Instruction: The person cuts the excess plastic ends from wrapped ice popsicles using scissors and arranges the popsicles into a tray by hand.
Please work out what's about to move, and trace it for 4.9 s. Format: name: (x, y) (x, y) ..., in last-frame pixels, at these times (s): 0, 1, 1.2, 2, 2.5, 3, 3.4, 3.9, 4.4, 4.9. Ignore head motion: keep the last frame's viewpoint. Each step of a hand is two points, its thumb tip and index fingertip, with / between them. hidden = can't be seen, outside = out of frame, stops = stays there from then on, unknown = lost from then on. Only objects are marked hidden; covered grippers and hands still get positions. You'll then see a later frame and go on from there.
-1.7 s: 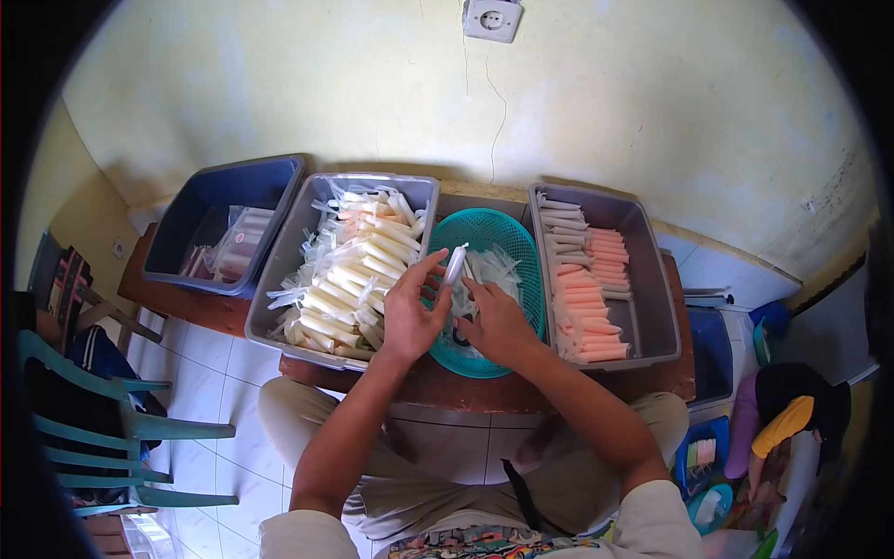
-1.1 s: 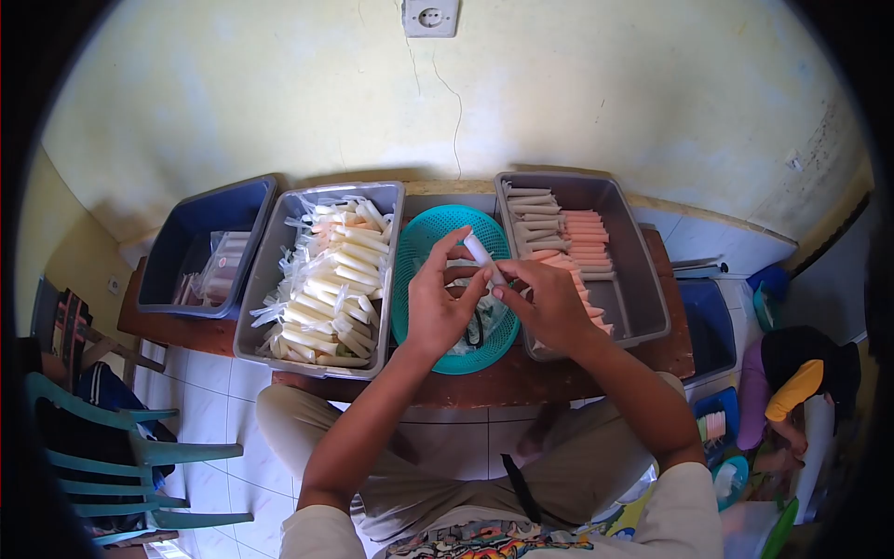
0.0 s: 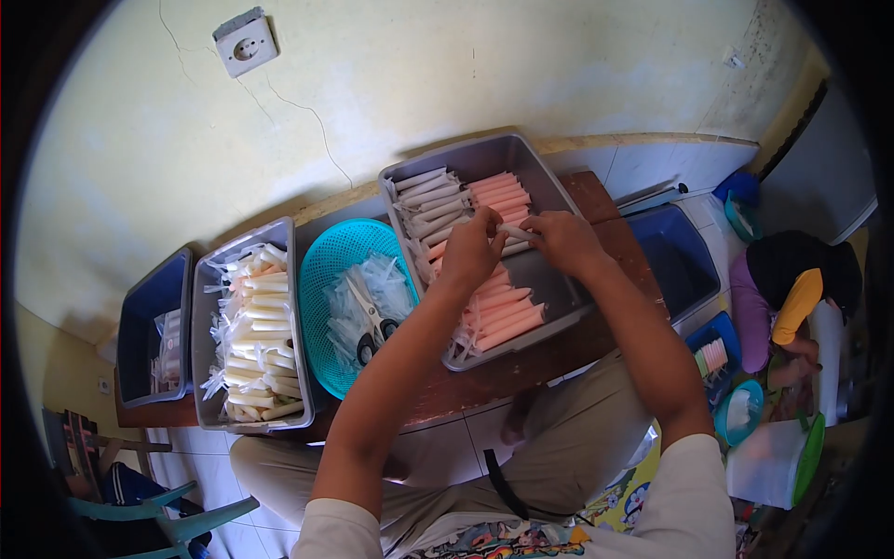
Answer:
grayish-white wrapped popsicle: hidden hidden hidden hidden hidden (455, 224) (455, 224) (451, 232) (455, 224) (369, 276)
left hand: (505, 232)/(497, 221) (517, 267)/(509, 269) (517, 270)/(506, 271) (516, 269)/(508, 268) (494, 230)/(495, 224) (436, 219)/(440, 212) (434, 238)/(435, 237) (436, 237)/(436, 238) (435, 220)/(431, 212) (365, 242)/(361, 223)
right hand: (531, 239)/(528, 232) (535, 242)/(534, 245) (533, 241)/(532, 243) (533, 239)/(532, 240) (521, 239)/(517, 231) (471, 224)/(467, 212) (463, 229)/(459, 225) (465, 226)/(458, 225) (478, 226)/(474, 214) (379, 272)/(378, 246)

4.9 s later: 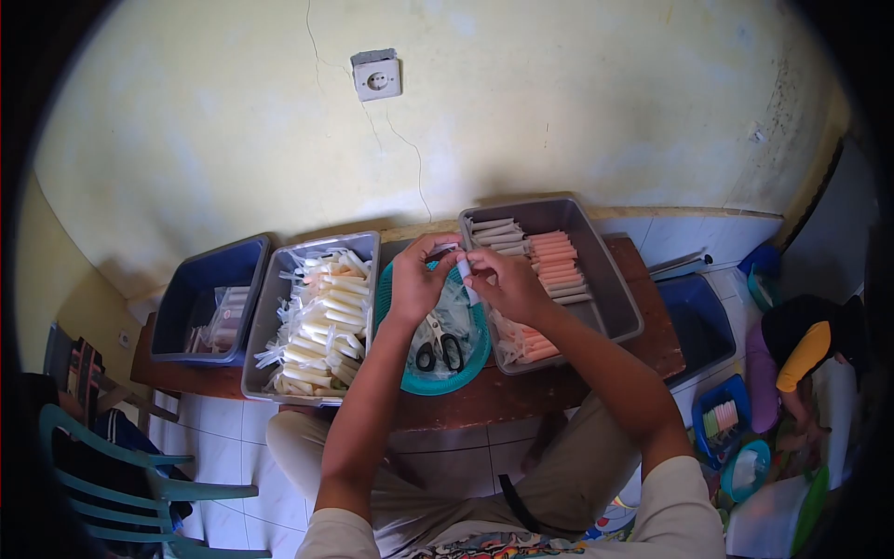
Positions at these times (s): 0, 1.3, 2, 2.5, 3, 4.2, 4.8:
black-handled scissors: (437, 335) (437, 335) (437, 335) (437, 335) (431, 330) (429, 317) (423, 322)
grayish-white wrapped popsicle: (465, 277) (425, 302) (416, 309) (391, 288) (389, 292) (374, 280) (381, 294)
left hand: (459, 256)/(460, 240) (432, 318)/(430, 289) (419, 324)/(418, 300) (397, 304)/(390, 282) (399, 306)/(393, 283) (382, 293)/(377, 272) (383, 307)/(381, 287)
right hand: (467, 280)/(467, 261) (436, 270)/(436, 268) (459, 245)/(455, 246) (460, 270)/(451, 260) (434, 337)/(439, 314) (428, 357)/(432, 305) (415, 364)/(415, 299)

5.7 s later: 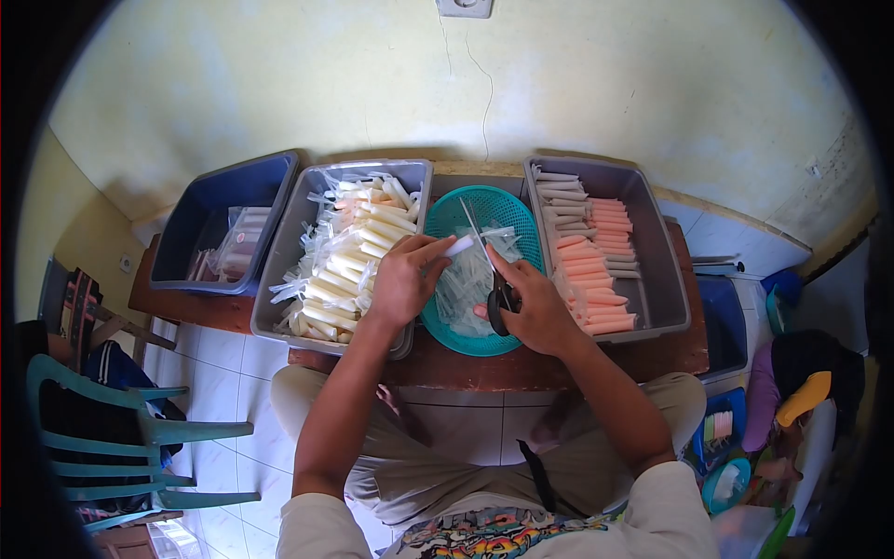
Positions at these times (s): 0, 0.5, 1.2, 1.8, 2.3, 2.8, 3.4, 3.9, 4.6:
black-handled scissors: (493, 275) (487, 275) (486, 286) (481, 273) (474, 281) stops
grayish-white wrapped popsicle: (455, 247) (454, 250) (452, 251) (448, 243) (452, 240) (456, 242) (460, 233) (504, 240) (624, 256)
left hand: (445, 262)/(453, 237) (440, 264)/(450, 241) (436, 264)/(444, 243) (436, 258)/(441, 234) (441, 258)/(445, 230) (448, 259)/(450, 233) (464, 248)/(457, 228) (513, 252)/(505, 237) (613, 254)/(617, 239)
right hand: (476, 315)/(490, 246) (470, 314)/(486, 251) (467, 316)/(483, 259) (472, 301)/(484, 254) (473, 304)/(480, 261) (466, 311)/(476, 263) (468, 283)/(476, 242) (516, 264)/(520, 241) (637, 267)/(636, 254)

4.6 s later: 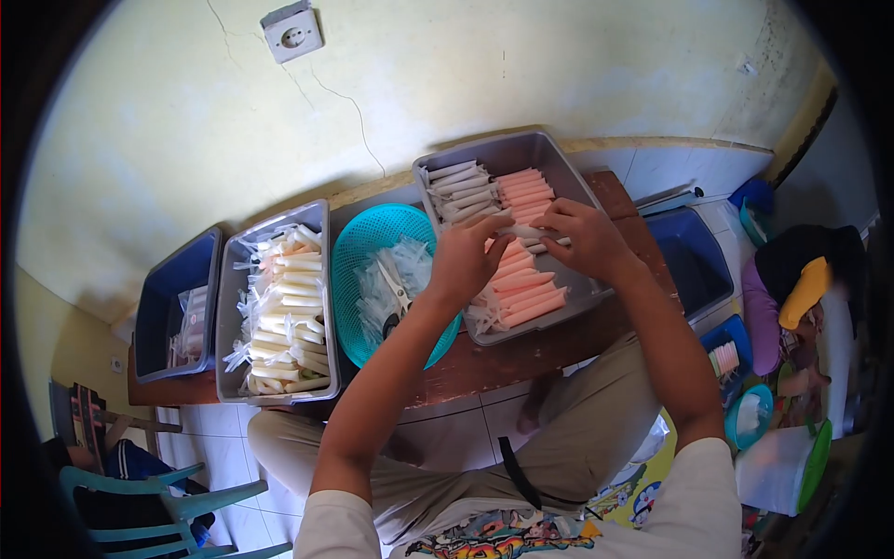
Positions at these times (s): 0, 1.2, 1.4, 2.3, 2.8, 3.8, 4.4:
grayish-white wrapped popsicle: (525, 232) (542, 243) (543, 245) (546, 244) (538, 251) hidden hidden
left hand: (511, 235)/(511, 217) (552, 264)/(540, 263) (559, 269)/(538, 259) (553, 258)/(540, 256) (510, 207)/(509, 202) (457, 208)/(454, 204) (453, 210)/(454, 205)
right hand: (546, 239)/(540, 225) (561, 240)/(558, 242) (560, 239)/(558, 240) (563, 239)/(564, 239) (531, 223)/(532, 215) (488, 204)/(487, 190) (483, 207)/(487, 194)

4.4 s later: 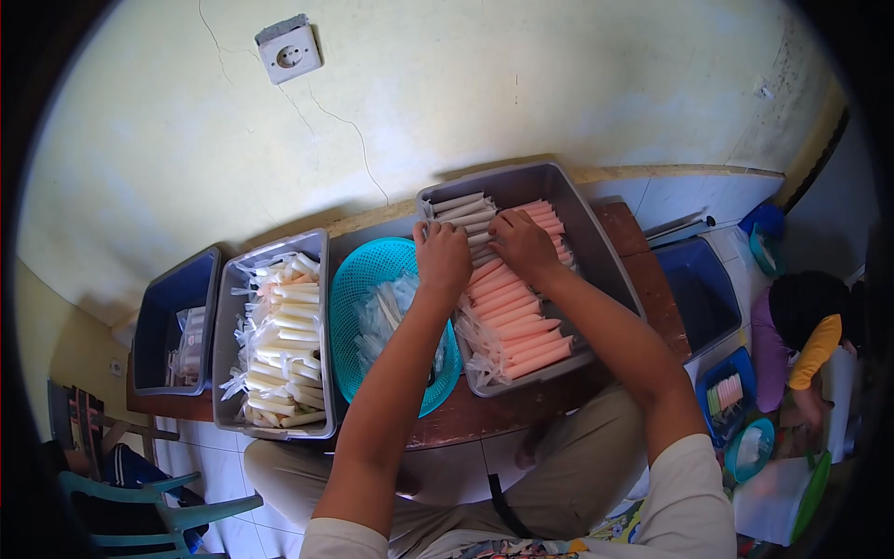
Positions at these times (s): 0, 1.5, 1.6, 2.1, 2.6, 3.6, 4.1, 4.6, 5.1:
black-handled scissors: (393, 316) (393, 316) (393, 316) (393, 316) (393, 316) (393, 316) (393, 316) (395, 334) (397, 318)
grayish-white wrapped popsicle: (479, 240) (385, 272) (377, 276) (362, 305) (372, 317) (356, 322) (334, 321) (321, 321) (328, 323)
left hand: (458, 246)/(459, 241) (394, 285)/(383, 260) (385, 290)/(378, 268) (373, 318)/(367, 294) (376, 333)/(373, 305) (353, 339)/(350, 315) (338, 338)/(330, 314) (327, 333)/(314, 314) (332, 336)/(319, 317)
right hand: (490, 245)/(494, 232) (395, 301)/(395, 275) (386, 307)/(385, 279) (363, 306)/(355, 283) (376, 286)/(375, 280) (392, 265)/(394, 260) (391, 283)/(388, 259) (393, 343)/(387, 314) (396, 360)/(403, 330)

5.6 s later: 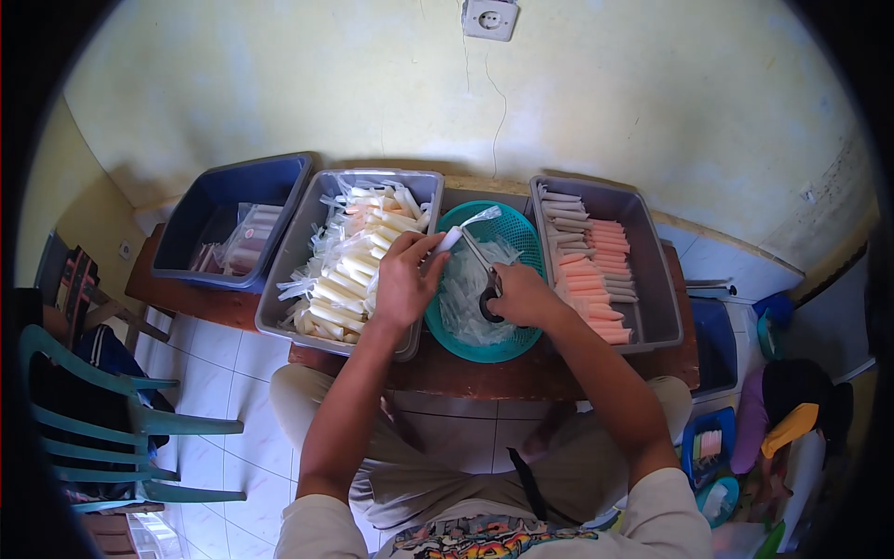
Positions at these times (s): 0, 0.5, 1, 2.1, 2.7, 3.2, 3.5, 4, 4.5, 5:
black-handled scissors: (487, 275) (505, 284) (504, 281) (501, 288) (488, 283) (478, 283) (477, 285) (483, 305) stops
grayish-white wrapped popsicle: (446, 242) (436, 231) (459, 250) (462, 260) (457, 252) (459, 253) (461, 254) (476, 252) (568, 228) (637, 251)
left hand: (443, 255)/(441, 237) (432, 242)/(430, 221) (451, 264)/(453, 242) (454, 276)/(457, 253) (450, 267)/(452, 245) unknown
right hand: (489, 307)/(498, 281) (498, 334)/(502, 262) (490, 327)/(497, 257) (487, 327)/(495, 266) (468, 306)/(489, 260) (473, 310)/(488, 274) (466, 316)/(487, 275) (471, 302)/(484, 257) (578, 256)/(589, 227) (641, 261)/(648, 253)

